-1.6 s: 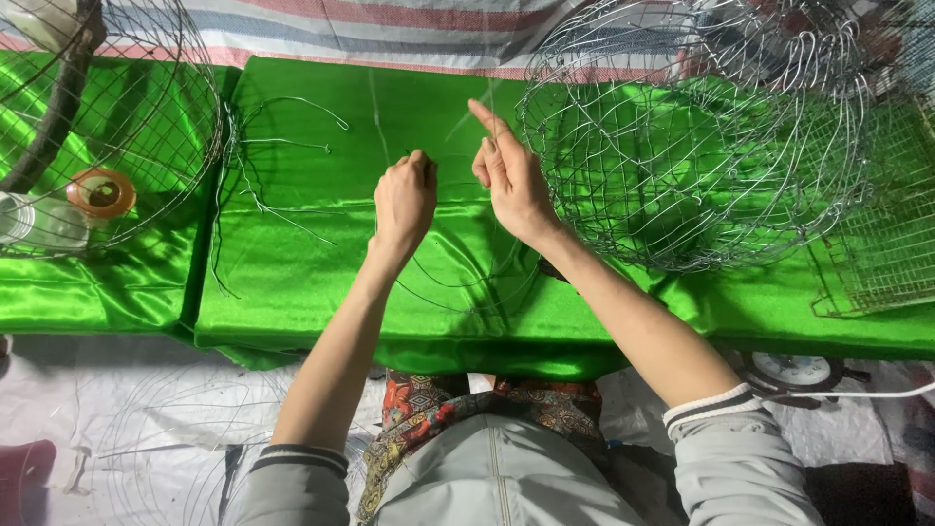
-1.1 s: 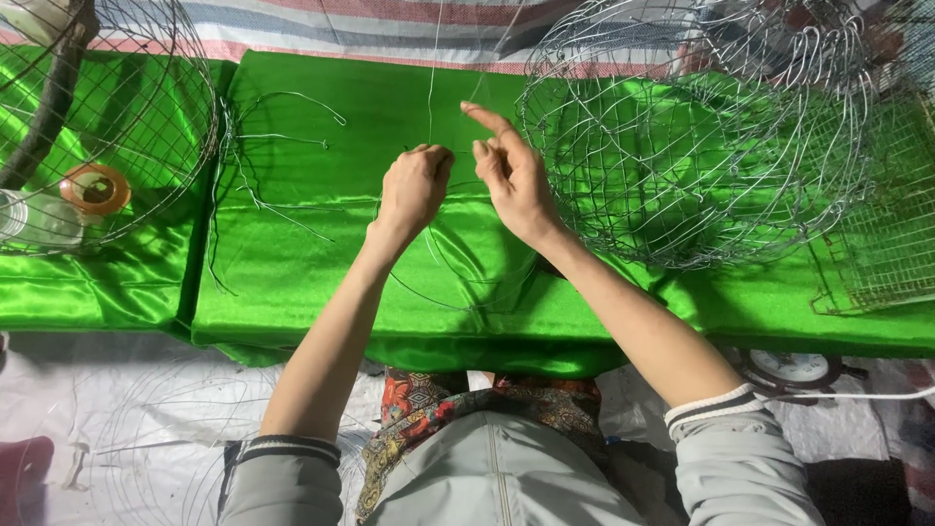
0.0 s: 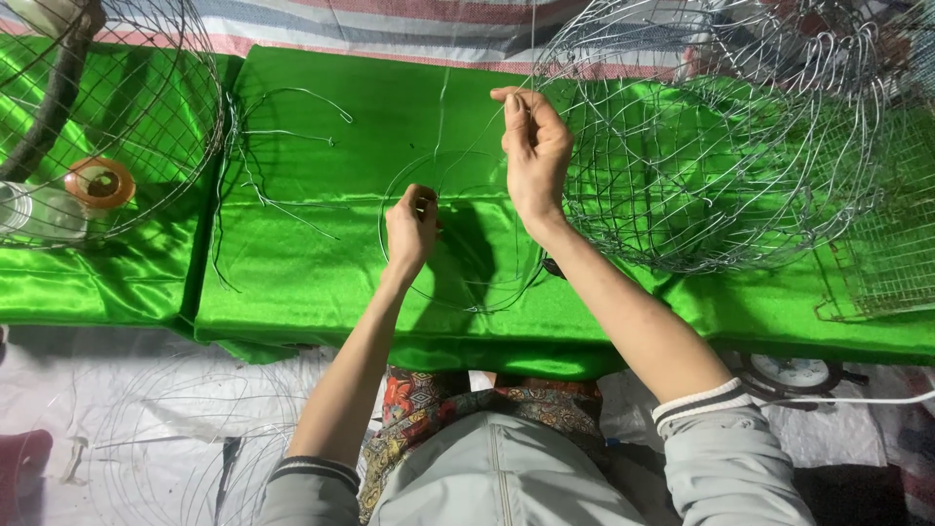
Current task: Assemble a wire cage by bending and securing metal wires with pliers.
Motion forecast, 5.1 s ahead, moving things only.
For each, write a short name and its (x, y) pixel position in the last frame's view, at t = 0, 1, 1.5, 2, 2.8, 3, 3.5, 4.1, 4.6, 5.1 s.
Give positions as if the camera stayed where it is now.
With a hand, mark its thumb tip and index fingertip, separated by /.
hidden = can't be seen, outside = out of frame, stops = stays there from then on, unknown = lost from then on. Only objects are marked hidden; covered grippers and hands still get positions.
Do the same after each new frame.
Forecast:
thin wire strand with hooked end: (530, 80) (508, 96) (510, 100) (506, 93) (506, 93) (507, 92) (497, 82) (503, 47) (494, 14) (491, 11)
thin curved wire strand: (441, 117) (298, 217) (277, 204) (292, 205) (317, 202) (323, 168) (378, 87) (415, 24) (416, 14) (430, 19)
left hand: (429, 203)/(435, 198) (418, 210)/(422, 198) (402, 211)/(413, 202) (397, 214)/(409, 204) (391, 183)/(390, 168) (382, 162)/(379, 143) (392, 103)/(409, 93) (488, 46)/(482, 25) (508, 24)/(496, 39) outside/(484, 69)
right hand: (514, 105)/(498, 100) (508, 115)/(492, 118) (502, 118)/(494, 118) (498, 110)/(488, 110) (500, 110)/(491, 110) (502, 110)/(492, 107) (495, 108)/(486, 94) (487, 86)/(476, 64) (475, 62)/(480, 57) (485, 53)/(468, 66)

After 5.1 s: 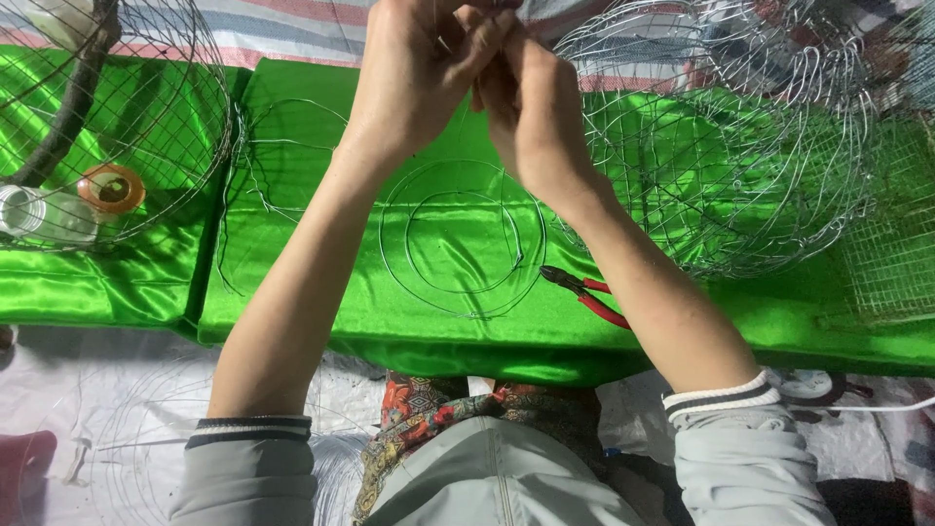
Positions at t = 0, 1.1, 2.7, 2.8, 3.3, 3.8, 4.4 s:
thin wire strand with hooked end: (497, 22) hidden hidden hidden hidden (492, 74) (481, 65)
thin curved wire strand: (438, 29) (499, 16) (520, 7) outside outside (477, 74) (481, 72)
left hand: (508, 9)/(489, 77) (501, 7)/(494, 6) (539, 1)/outside (531, 6)/outside (522, 2)/(478, 3) (527, 47)/(522, 40) outside/(499, 4)
right hand: (490, 61)/(473, 74) (493, 102)/(490, 80) (442, 100)/(474, 105) (437, 96)/(468, 103) (438, 81)/(458, 98) (455, 80)/(454, 77) (455, 90)/(437, 72)

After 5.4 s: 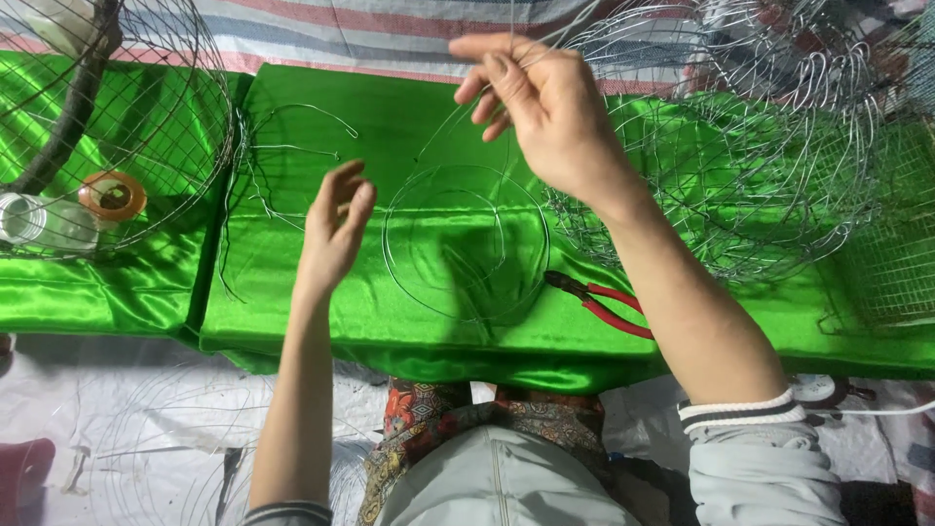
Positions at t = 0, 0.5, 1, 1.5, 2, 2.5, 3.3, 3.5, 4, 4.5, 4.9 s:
thin wire strand with hooked end: (511, 58) (527, 92) (531, 118) (522, 135) (530, 137) (529, 119) (522, 158) (489, 168) (406, 193) stops
thin curved wire strand: (475, 99) (444, 104) (469, 104) (465, 110) (487, 106) (514, 110) (510, 116) (515, 122) (550, 126) (617, 86) (623, 87)
left hand: (369, 190)/(362, 163) (416, 204)/(410, 190) (407, 208)/(408, 205) (407, 210)/(404, 207) (413, 211)/(409, 210) (415, 214)/(409, 213) (418, 217)/(414, 216) (418, 217)/(414, 215) (414, 215)/(412, 215) stops
right hand: (488, 68)/(456, 55) (515, 46)/(483, 23) (512, 57)/(482, 39) (501, 74)/(476, 49) (518, 69)/(488, 71) (519, 89)/(521, 100) (519, 114)/(522, 109) (507, 123)/(511, 108) (561, 101)/(540, 95) (673, 31)/(657, 11) (693, 14)/outside

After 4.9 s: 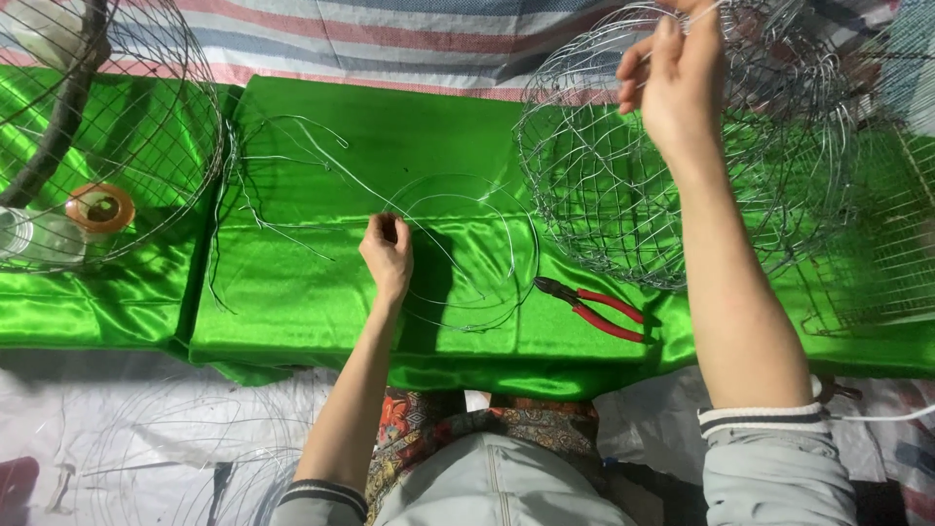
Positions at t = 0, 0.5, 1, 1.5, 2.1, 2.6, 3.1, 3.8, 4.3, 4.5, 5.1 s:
thin wire strand with hooked end: (383, 197) (383, 197) (383, 197) (400, 197) (435, 149) (506, 132) (509, 134) (498, 140) (531, 109) (542, 103) (563, 116)
thin curved wire strand: (599, 88) (347, 152) stops
thin bent wire strand: hidden (543, 66) (533, 66) (530, 69) (520, 63) (507, 64) (516, 73) (521, 145) (556, 98) (578, 87) (573, 107)
left hand: (399, 221)/(400, 219) (402, 223)/(400, 220) (399, 229)/(385, 218) (407, 191)/(382, 208) (427, 179)/(427, 182) (485, 183)/(490, 179) (477, 191)/(483, 189) (467, 198)/(474, 194) (441, 290)/(447, 279) (467, 310)/(466, 294) (457, 303)/(462, 294)
right hand: (670, 21)/(656, 0) (525, 80)/(500, 67) (519, 77)/(494, 76) (517, 79)/(493, 79) (504, 82)/(480, 85) (480, 107)/(463, 94) (489, 93)/(466, 95) (448, 124)/(449, 131) (483, 80)/(487, 109) (499, 64)/(504, 97) (502, 95)/(502, 118)

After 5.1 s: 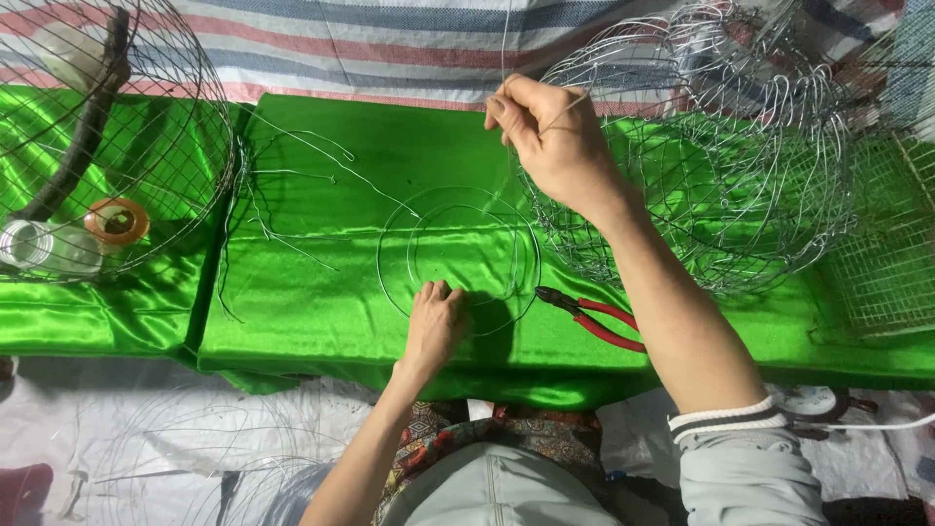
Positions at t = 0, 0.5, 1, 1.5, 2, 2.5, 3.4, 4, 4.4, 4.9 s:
thin wire strand with hooked end: (507, 124) (495, 120) (465, 131) (464, 136) (462, 145) (459, 143) (467, 156) (460, 156) (466, 151) (472, 151)
thin bent wire strand: (558, 117) (552, 123) (531, 148) (531, 169) (528, 178) (535, 173) (527, 173) (501, 165) stops
small wire ring: (462, 254) (467, 257) (474, 254) (459, 256) (455, 255) (449, 255) (440, 261) stops
left hand: (457, 311)/(461, 301) (475, 307)/(472, 307) (473, 299)/(475, 291) (442, 222)/(443, 216) (441, 216)/(448, 210) (440, 211)/(445, 209) (449, 215)/(435, 215) (458, 221)/(462, 213) stops
right hand: (489, 106)/(491, 128) (484, 106)/(481, 129) (456, 129)/(465, 159) (454, 148)/(469, 174) (451, 152)/(474, 184) (449, 153)/(469, 188) (448, 174)/(472, 189) stops

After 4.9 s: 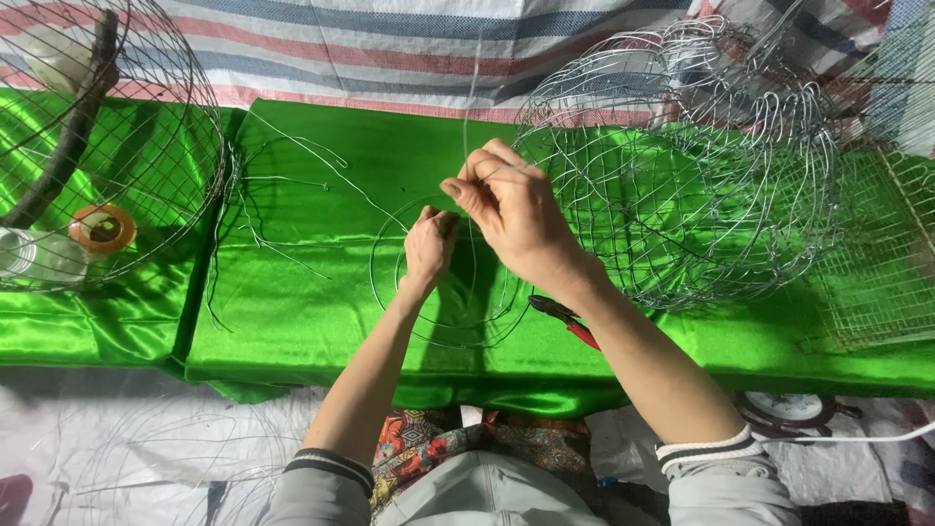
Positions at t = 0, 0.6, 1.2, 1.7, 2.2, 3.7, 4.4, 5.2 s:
thin wire strand with hooked end: (467, 161) (480, 170) (482, 160) (478, 162) (483, 158) (495, 140) (464, 142) (472, 111)
thin curved wire strand: (329, 167) (329, 167) (329, 167) (329, 167) (335, 163) (339, 125) (436, 154) (446, 105)
thin bent wire strand: (500, 169) (504, 161) (501, 162) (496, 163) (503, 158) (514, 140) (519, 166) (513, 125)
left hand: (458, 228)/(459, 221) (454, 228)/(456, 221) (329, 264)/(415, 249) (355, 283)/(432, 289) (369, 191)/(363, 193) (371, 198)/(377, 182) (405, 211)/(412, 210) (492, 156)/(472, 89)
right hand: (445, 178)/(462, 199) (462, 165)/(464, 190) (468, 167)/(472, 194) (461, 171)/(466, 191) (470, 164)/(474, 190) (477, 144)/(476, 166) (452, 155)/(432, 150) (451, 149)/(454, 161)

